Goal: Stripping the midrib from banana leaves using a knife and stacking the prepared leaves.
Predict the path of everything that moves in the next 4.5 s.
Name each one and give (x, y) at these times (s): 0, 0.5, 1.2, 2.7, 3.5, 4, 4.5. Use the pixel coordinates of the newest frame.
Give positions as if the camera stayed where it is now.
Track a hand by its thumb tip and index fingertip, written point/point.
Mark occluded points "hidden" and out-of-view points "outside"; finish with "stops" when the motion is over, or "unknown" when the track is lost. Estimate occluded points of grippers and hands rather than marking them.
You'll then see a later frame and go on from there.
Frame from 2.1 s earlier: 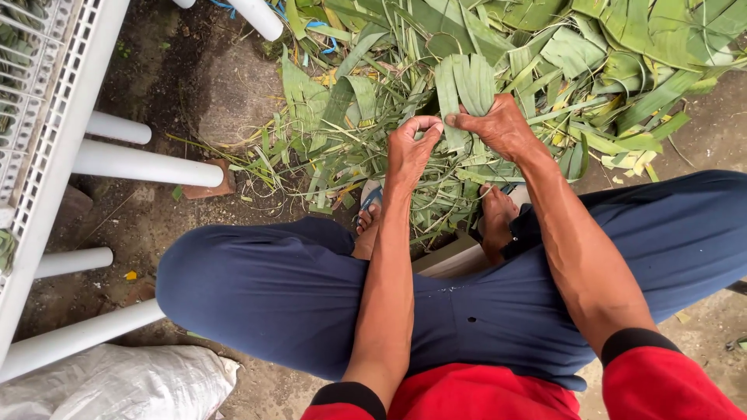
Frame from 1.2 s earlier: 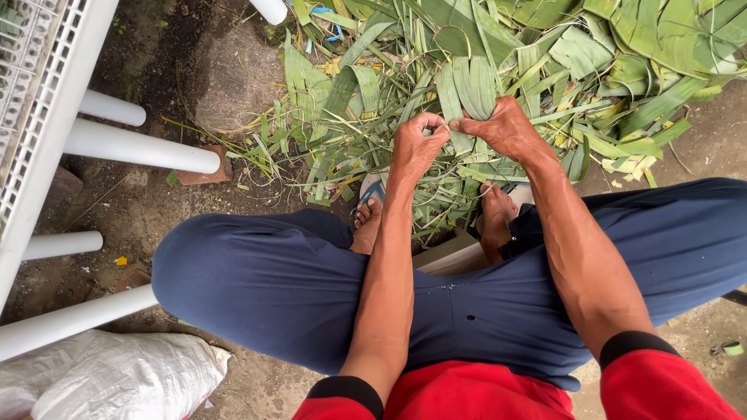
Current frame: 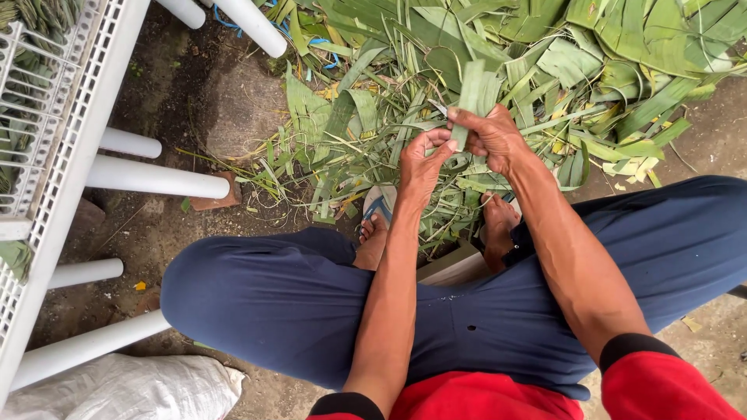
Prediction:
bunch of banana leaf strips: (476, 98) (448, 97) (457, 90) (444, 93) (563, 62) (454, 91) (450, 94)
left hand: (457, 142)/(450, 133) (450, 141)/(466, 124) (420, 143)/(421, 133) (407, 133)/(407, 121) (395, 126)/(398, 140) (433, 133)/(423, 131) (435, 130)/(427, 128)
right hand: (451, 113)/(461, 116) (483, 90)/(470, 105) (454, 111)/(469, 121) (463, 97)/(467, 107) (543, 60)/(535, 76) (458, 109)/(453, 109) (441, 121)/(449, 124)

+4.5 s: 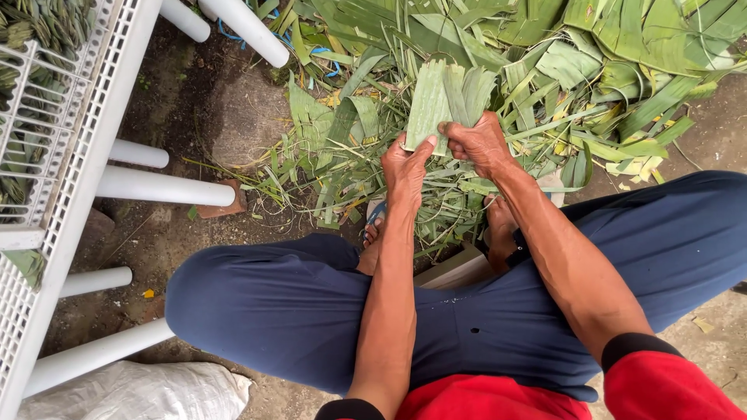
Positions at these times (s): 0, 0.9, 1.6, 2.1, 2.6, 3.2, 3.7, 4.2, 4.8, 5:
bunch of banana leaf strips: (451, 100) (446, 104) (445, 105) (555, 73) (442, 109) (474, 96) (454, 106) (449, 106) (456, 103) (456, 107)
left hand: (437, 137)/(429, 134) (435, 136)/(428, 134) (437, 133)/(429, 135) (427, 149)/(413, 141) (427, 133)/(430, 136) (436, 137)/(429, 131) (424, 137)/(425, 134) (428, 136)/(425, 132) (434, 139)/(429, 134) (434, 140)/(433, 138)
right hand: (442, 127)/(451, 130) (437, 131)/(443, 131) (435, 130)/(441, 134) (523, 64)/(525, 67) (439, 125)/(448, 136) (469, 111)/(476, 103) (449, 118)/(451, 119) (432, 135)/(445, 142) (439, 127)/(444, 133) (437, 125)/(445, 132)

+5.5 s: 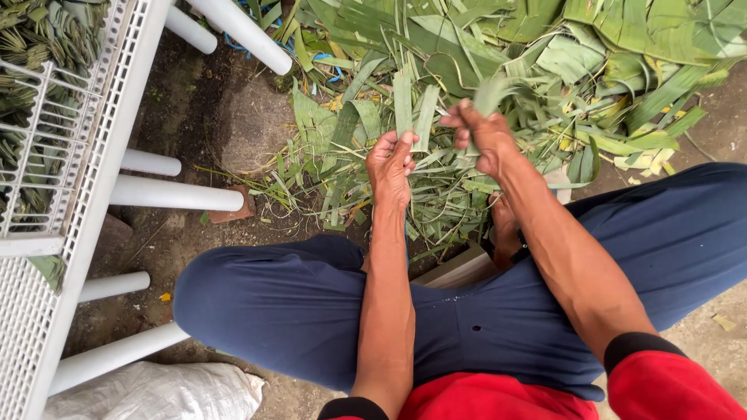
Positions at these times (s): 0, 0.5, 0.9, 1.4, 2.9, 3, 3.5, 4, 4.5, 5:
bunch of banana leaf strips: (481, 105) (488, 93) (444, 103) (464, 95) (455, 79) (433, 90) (430, 118) (412, 140) (393, 138) (266, 11)
left hand: (410, 132)/(410, 132) (403, 133)/(404, 133) (424, 139)/(418, 139) (430, 146)/(440, 151) (335, 79)/(327, 76) (370, 108)/(377, 103) (386, 133)/(388, 133) (402, 136)/(391, 127) (425, 116)/(418, 122) outside
right hand: (463, 100)/(454, 110) (454, 105)/(461, 112) (433, 112)/(429, 135) (440, 106)/(451, 119) (433, 103)/(440, 108) (420, 123)/(428, 125) (417, 120)/(413, 140) (392, 140)/(393, 157) (373, 126)/(362, 156) (390, 143)/(380, 137)

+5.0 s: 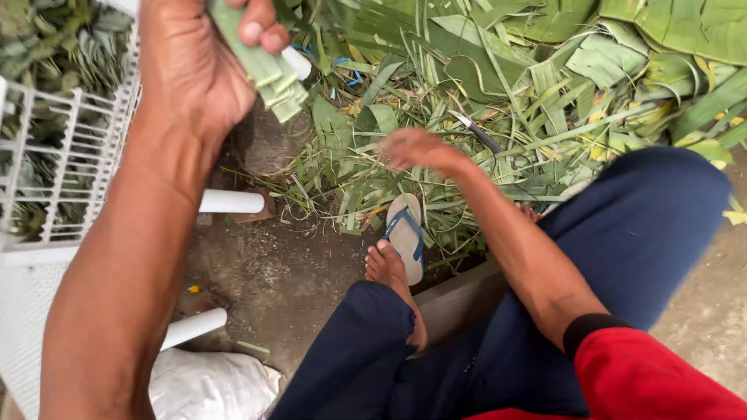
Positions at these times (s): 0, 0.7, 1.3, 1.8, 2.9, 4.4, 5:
bunch of banana leaf strips: (254, 52) (291, 79) outside outside outside outside outside
small black-handled knife: (477, 132) (477, 113) outside outside outside outside outside
left hand: outside (274, 66)/(304, 48) outside outside outside outside outside
right hand: (397, 157)/(389, 149) (493, 135)/(493, 135) (461, 25)/(463, 44) outside outside outside outside

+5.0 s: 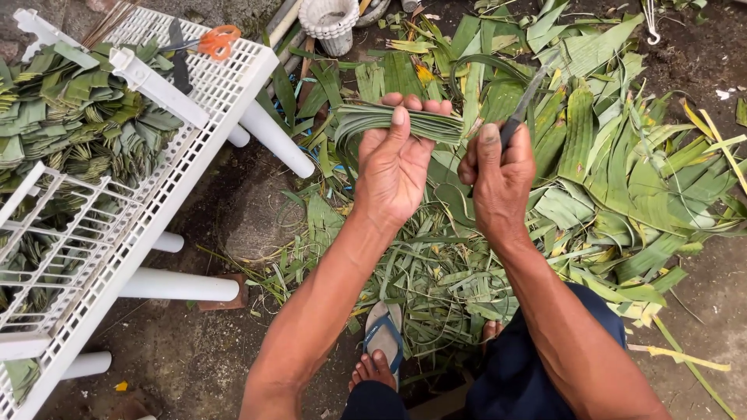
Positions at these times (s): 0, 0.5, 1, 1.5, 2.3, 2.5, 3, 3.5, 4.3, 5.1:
bunch of banana leaf strips: (397, 121) (394, 124) (388, 119) (405, 118) (440, 103) (465, 166) (462, 205) (464, 235) (431, 246) (465, 231)
small black-handled knife: (518, 114) (510, 130) (512, 120) (460, 131) (561, 145) (515, 171) (505, 211) (531, 227) (479, 258) (510, 245)
left hand: (402, 113)/(403, 96) (416, 118)/(407, 100) (389, 107)/(391, 98) (396, 105)/(406, 95) (426, 91)/(429, 81) (435, 154)/(440, 145) (449, 198)/(454, 188) (462, 232)/(464, 213) (426, 231)/(429, 221) (469, 242)/(475, 229)
right hand: (493, 130)/(480, 136) (461, 138)/(477, 127) (517, 144)/(477, 149) (472, 154)/(443, 176) (552, 166)/(524, 171) (525, 198)/(505, 204) (522, 239)/(507, 243) (541, 236)/(511, 262) (460, 271)/(463, 283) (513, 259)/(500, 251)

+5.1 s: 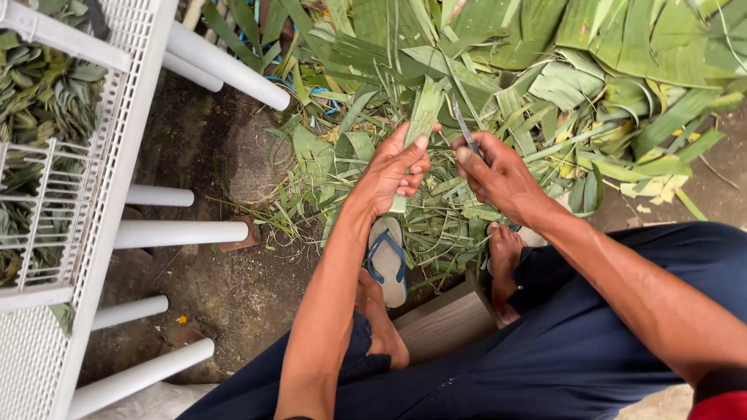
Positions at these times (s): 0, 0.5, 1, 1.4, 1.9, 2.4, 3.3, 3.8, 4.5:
bunch of banana leaf strips: (420, 128) (435, 145) (441, 140) (439, 143) (498, 91) (503, 33) (387, 99) (360, 149) (336, 150)
small black-handled knife: (467, 134) (465, 152) (470, 150) (466, 148) (458, 110) (455, 80) outside outside (363, 86)
left hand: (423, 140)/(433, 125) (438, 150)/(436, 136) (444, 148)/(437, 137) (444, 146)/(436, 135) (441, 124)/(449, 105) (368, 13)/(447, 9) (376, 38)/(414, 28) (345, 128)/(362, 82) (317, 104)/(318, 84)
right hand: (468, 150)/(458, 143) (478, 148)/(453, 132) (478, 147)/(460, 130) (476, 146)/(461, 131) (478, 134)/(488, 147) (551, 21)/outside (463, 9)/outside outside (339, 122)/(344, 118)

